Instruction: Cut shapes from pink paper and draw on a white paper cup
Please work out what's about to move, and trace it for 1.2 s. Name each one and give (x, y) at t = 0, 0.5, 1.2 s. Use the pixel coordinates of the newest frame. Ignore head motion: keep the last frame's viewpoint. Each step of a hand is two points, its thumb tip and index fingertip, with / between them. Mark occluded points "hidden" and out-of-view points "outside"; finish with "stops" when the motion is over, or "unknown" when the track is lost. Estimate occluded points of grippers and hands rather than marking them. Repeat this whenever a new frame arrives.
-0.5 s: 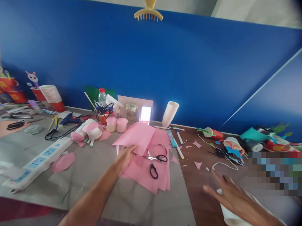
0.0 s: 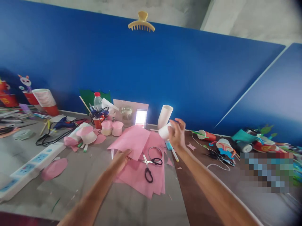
small white paper cup: (165, 132) (156, 133) (156, 133)
right hand: (170, 127)/(169, 122) (161, 137)/(159, 135) (148, 170)/(150, 167)

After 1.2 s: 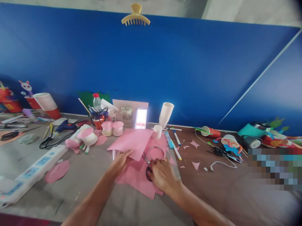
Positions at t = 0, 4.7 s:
pink paper sheet: (133, 143) (138, 149)
black-handled scissors: (149, 167) (156, 166)
left hand: (135, 149)/(134, 151) (130, 147)/(133, 144)

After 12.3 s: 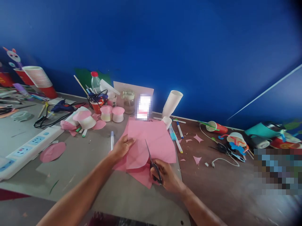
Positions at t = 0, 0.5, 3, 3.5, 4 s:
left hand: (138, 138)/(134, 142) (138, 138)/(138, 139) stops

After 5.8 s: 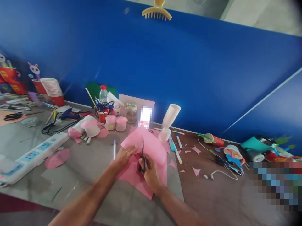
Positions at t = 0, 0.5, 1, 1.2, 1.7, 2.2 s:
left hand: (139, 145)/(139, 149) (138, 143)/(137, 145) stops

